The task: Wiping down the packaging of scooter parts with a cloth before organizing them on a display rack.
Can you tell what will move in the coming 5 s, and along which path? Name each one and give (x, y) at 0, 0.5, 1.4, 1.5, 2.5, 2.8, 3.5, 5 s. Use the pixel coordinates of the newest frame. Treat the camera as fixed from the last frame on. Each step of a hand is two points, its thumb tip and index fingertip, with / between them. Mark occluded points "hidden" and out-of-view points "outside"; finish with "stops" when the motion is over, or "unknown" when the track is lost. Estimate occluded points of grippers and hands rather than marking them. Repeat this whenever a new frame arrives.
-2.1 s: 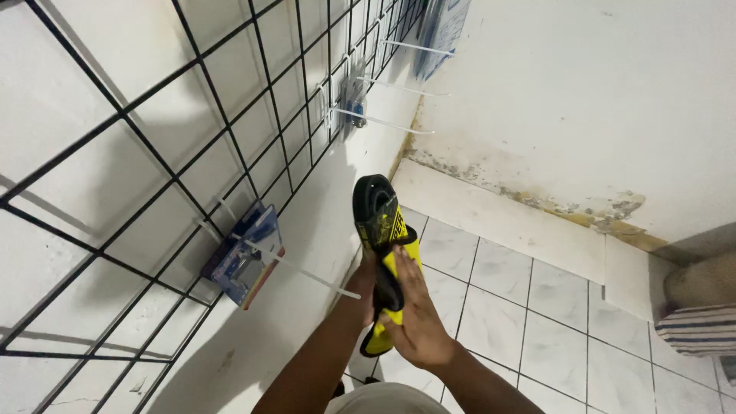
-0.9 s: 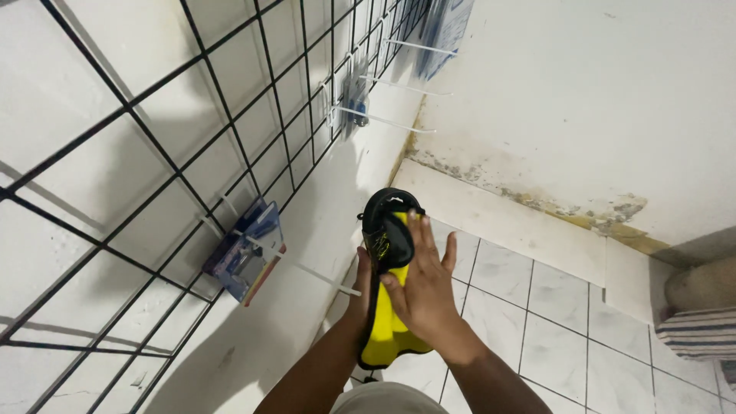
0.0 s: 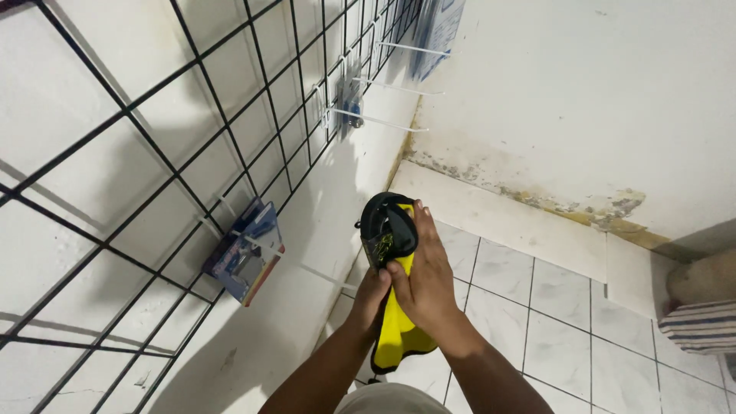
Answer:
yellow and black VSUPER scooter belt pack: (378, 241) (378, 244) (404, 239) (415, 247) (419, 245) (404, 221) (409, 209) (403, 212)
yellow and grey cloth: (398, 305) (405, 287) (442, 280) (451, 275) (411, 306) (404, 281) (423, 266) (442, 279)
left hand: (385, 274)/(406, 264) (365, 261)/(391, 248) (387, 274)/(369, 227) (394, 276)/(379, 231) (388, 267)/(383, 223) (380, 248)/(369, 206) (397, 264)/(378, 212) (372, 258)/(369, 211)
right hand: (388, 261)/(413, 213) (397, 281)/(408, 246) (492, 248)/(461, 247) (499, 245)/(469, 239) (410, 285)/(409, 260) (397, 263)/(402, 246) (442, 256)/(445, 236) (451, 269)/(444, 269)

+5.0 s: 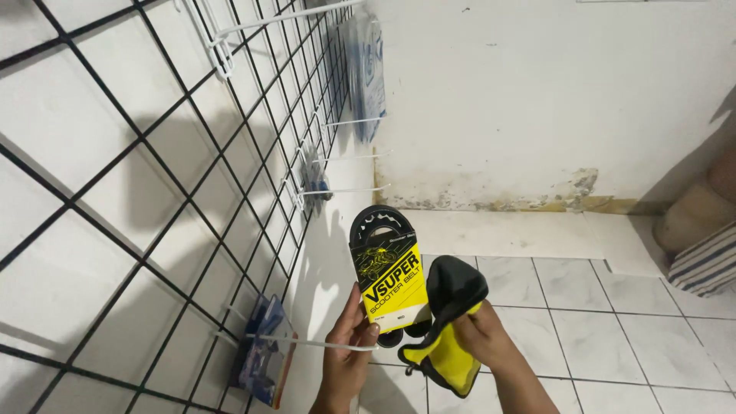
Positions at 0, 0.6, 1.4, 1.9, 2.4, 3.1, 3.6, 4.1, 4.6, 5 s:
yellow and black VSUPER scooter belt pack: (390, 277) (404, 257) (418, 252) (420, 353) outside hidden hidden hidden hidden hidden
yellow and grey cloth: (450, 325) (441, 303) (438, 271) (417, 312) (404, 347) (335, 322) (326, 309) (293, 301) (335, 317) (344, 316)
left hand: (376, 333)/(359, 289) (410, 332)/(372, 274) (448, 339)/(395, 293) (437, 406)/outside (382, 401)/outside unknown
right hand: (454, 313)/(448, 315) (436, 296)/(429, 280) (432, 273)/(412, 246) (405, 313)/(379, 296) (381, 329)/(349, 301) (298, 269)/(226, 198) (280, 240)/(166, 161) (227, 229)/(104, 159) (280, 277)/(191, 206) (324, 246)/(228, 189)

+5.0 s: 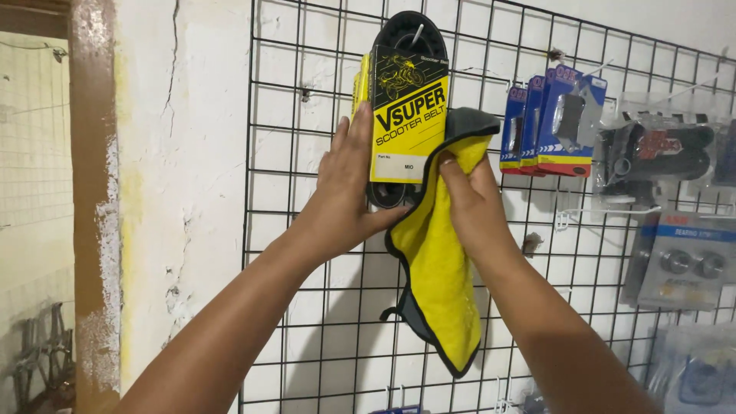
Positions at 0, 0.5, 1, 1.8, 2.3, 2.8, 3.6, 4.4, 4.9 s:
yellow and black VSUPER scooter belt pack: (408, 112) (419, 111) (412, 112) (413, 128) (428, 105) hidden hidden hidden hidden
yellow and grey cloth: (439, 244) (438, 249) (430, 248) (428, 260) (541, 318) outside outside outside outside
blue OSK brake pad pack: (405, 413) (405, 413) (405, 413) (405, 413) (405, 413) (405, 413) (424, 301) (423, 382) (490, 382)
left hand: (405, 209)/(369, 114) (419, 200)/(382, 108) (405, 205)/(375, 115) (410, 217)/(375, 133) (386, 227)/(340, 144) outside outside/(401, 389) outside outside/(469, 409)
right hand: (449, 166)/(442, 146) (454, 163)/(439, 163) (442, 166)/(429, 163) (445, 189)/(435, 186) (553, 283)/(546, 279) outside outside/(455, 405) outside outside

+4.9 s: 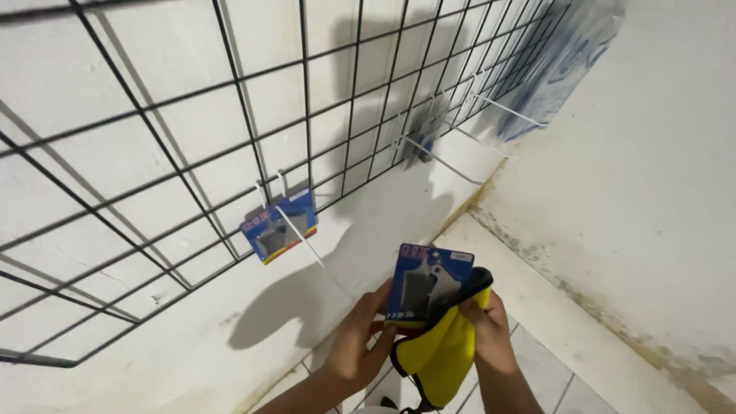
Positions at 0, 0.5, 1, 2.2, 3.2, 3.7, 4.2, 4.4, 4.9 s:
yellow and grey cloth: (443, 343) (433, 359) (433, 338) (432, 294) (424, 307) (430, 308) (426, 304) (420, 311) (427, 307)
blue OSK brake pad pack: (427, 286) (438, 288) (436, 260) (425, 243) (437, 244) (434, 253) (439, 263) (424, 241) (431, 251)
left hand: (394, 333)/(397, 283) (441, 303)/(447, 294) (408, 262)/(453, 261) (426, 295)/(426, 257) (422, 244)/(460, 256) (421, 272)/(444, 257) (432, 283)/(476, 292) (412, 253)/(445, 245) (417, 263)/(448, 253)
right hand: (466, 307)/(458, 298) (442, 360)/(438, 353) (426, 367)/(420, 335) (429, 319)/(430, 287) (418, 318)/(412, 302) (431, 318)/(422, 308) (424, 318)/(417, 300) (419, 324)/(410, 309) (426, 322)/(420, 307)

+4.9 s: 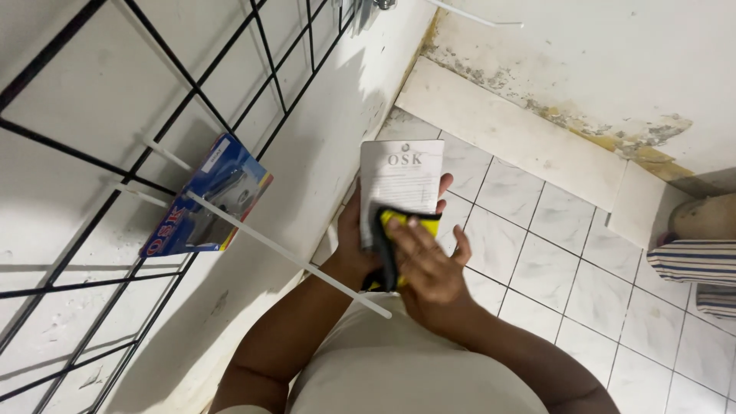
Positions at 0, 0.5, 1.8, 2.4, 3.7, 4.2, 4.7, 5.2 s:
yellow and grey cloth: (398, 241) (396, 243) (410, 232) (398, 237) (396, 247) (398, 237) stops
blue OSK brake pad pack: (400, 193) (403, 195) (430, 178) (434, 194) (410, 192) (438, 185) (446, 185) (448, 188)
left hand: (372, 191)/(411, 166) (380, 191)/(434, 181) (393, 224)/(407, 206) (391, 222)/(411, 210) (387, 189)/(440, 210) (367, 172)/(417, 191) (365, 184)/(406, 191) (369, 207)/(405, 204)
right hand: (400, 260)/(389, 244) (385, 274)/(370, 250) (405, 244)/(401, 213) (386, 266)/(369, 234) (395, 266)/(383, 252) (390, 253)/(384, 209) (389, 252)/(382, 212) (392, 246)/(388, 204)

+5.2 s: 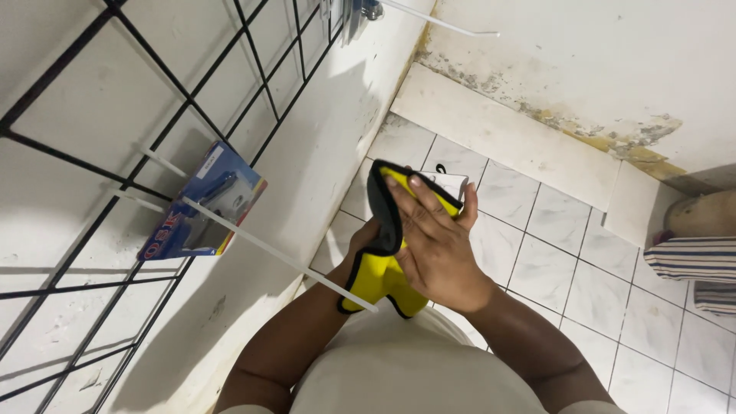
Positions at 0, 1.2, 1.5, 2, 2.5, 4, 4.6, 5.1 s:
yellow and grey cloth: (394, 236) (405, 227) (403, 229) (390, 251) (389, 241) (390, 244) (399, 254) (410, 255)
blue OSK brake pad pack: (444, 186) (381, 206) (383, 204) (379, 184) (404, 187) (408, 191) (396, 190) (408, 197)
left hand: (367, 207)/(402, 203) (351, 187)/(382, 178) (351, 183)/(380, 172) (393, 228)/(364, 167) (344, 169)/(385, 173) (364, 181)/(396, 176) (349, 179)/(381, 171) (383, 214)/(401, 181)
right hand: (390, 242)/(385, 200) (413, 232)/(413, 185) (412, 235)/(409, 190) (397, 270)/(387, 238) (373, 272)/(359, 246) (385, 268)/(373, 250) (421, 276)/(412, 266) (427, 284)/(422, 265)

